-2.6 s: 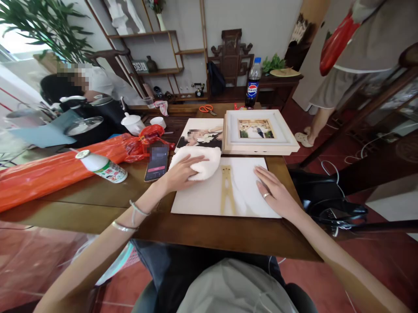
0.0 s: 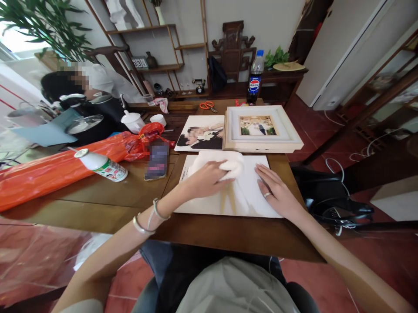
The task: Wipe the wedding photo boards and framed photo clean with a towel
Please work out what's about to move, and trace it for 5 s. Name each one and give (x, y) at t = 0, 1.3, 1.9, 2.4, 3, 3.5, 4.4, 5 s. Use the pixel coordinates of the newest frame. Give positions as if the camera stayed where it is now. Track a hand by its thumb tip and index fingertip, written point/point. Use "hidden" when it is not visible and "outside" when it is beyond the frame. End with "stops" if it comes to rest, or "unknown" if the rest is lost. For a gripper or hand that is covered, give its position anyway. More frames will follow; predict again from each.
white fluffy towel: (216, 167) hidden (240, 213) (234, 194) (215, 179) (209, 186) (194, 185) (195, 198)
right hand: (260, 183)/(253, 168) (261, 183)/(252, 178) (264, 182)/(253, 167) stops

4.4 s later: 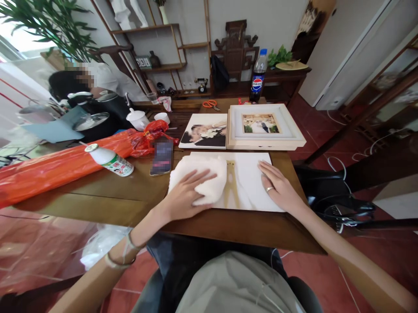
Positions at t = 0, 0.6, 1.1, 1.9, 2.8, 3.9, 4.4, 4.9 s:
white fluffy towel: (198, 180) (199, 193) (199, 175) (202, 183) (201, 171) (200, 176) (199, 172) (199, 190)
left hand: (211, 204)/(203, 204) (209, 217)/(208, 220) (215, 198)/(211, 190) (212, 208)/(205, 207) (207, 186)/(205, 185) (208, 195)/(206, 195) (206, 194)/(203, 192) (202, 212)/(203, 214)

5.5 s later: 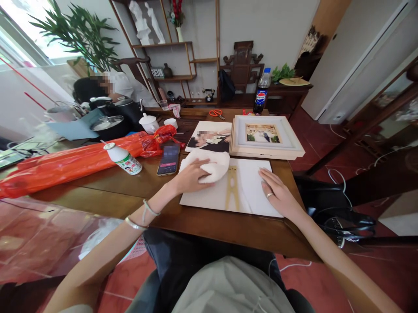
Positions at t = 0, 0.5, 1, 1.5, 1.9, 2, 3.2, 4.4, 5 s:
white fluffy towel: (204, 167) (211, 206) (218, 175) (227, 199) (238, 182) (242, 205) (224, 170) (246, 166) (234, 191)
left hand: (213, 183)/(208, 181) (214, 228)/(213, 230) (228, 193)/(228, 191) (239, 225)/(237, 220) (252, 203)/(250, 199) (258, 224)/(257, 218) (233, 188)/(234, 187) (265, 171)/(256, 171) (243, 208)/(244, 208)

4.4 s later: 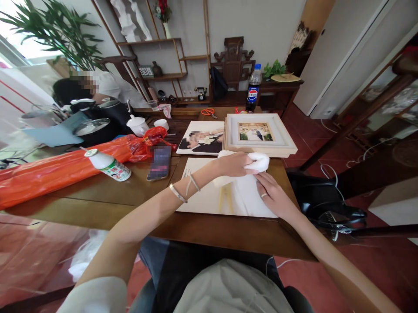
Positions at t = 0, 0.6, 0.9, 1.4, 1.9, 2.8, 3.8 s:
white fluffy towel: (239, 166) (227, 193) (226, 194) (193, 169) (194, 177) (197, 192) (197, 185)
left hand: (258, 171)/(250, 170) (237, 210)/(238, 210) (235, 214)/(237, 212) (198, 182)/(202, 187) (211, 193)/(212, 191) (211, 217)/(206, 216) (209, 211)/(204, 209)

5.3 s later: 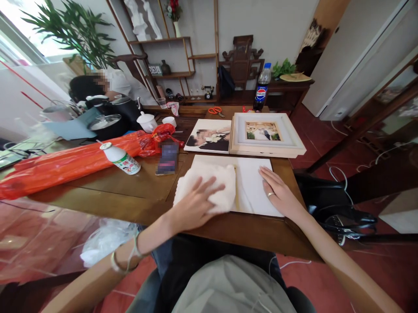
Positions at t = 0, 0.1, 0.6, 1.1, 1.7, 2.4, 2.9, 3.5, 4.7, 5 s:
white fluffy towel: (205, 189) (205, 202) (216, 169) (223, 204) (237, 167) (238, 163) (235, 172) (239, 195) (243, 213) (217, 186)
left hand: (218, 210)/(213, 211) (219, 229)/(213, 228) (235, 185)/(232, 182) (241, 235)/(237, 231) (255, 167)/(240, 173) (258, 159)/(240, 167) (254, 181)/(248, 180) (253, 216)/(250, 211) (261, 238)/(258, 231) (233, 201)/(233, 201)

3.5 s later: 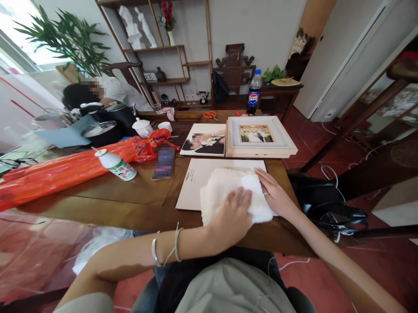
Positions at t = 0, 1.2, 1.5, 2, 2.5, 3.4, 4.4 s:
white fluffy towel: (235, 197) (240, 215) (214, 188) (217, 220) (202, 170) (202, 173) (200, 205)
left hand: (249, 216)/(247, 211) (257, 238)/(255, 231) (229, 202)/(229, 203) (228, 241)/(226, 243) (209, 186)/(214, 183) (201, 188)/(203, 191) (209, 229)/(202, 230)

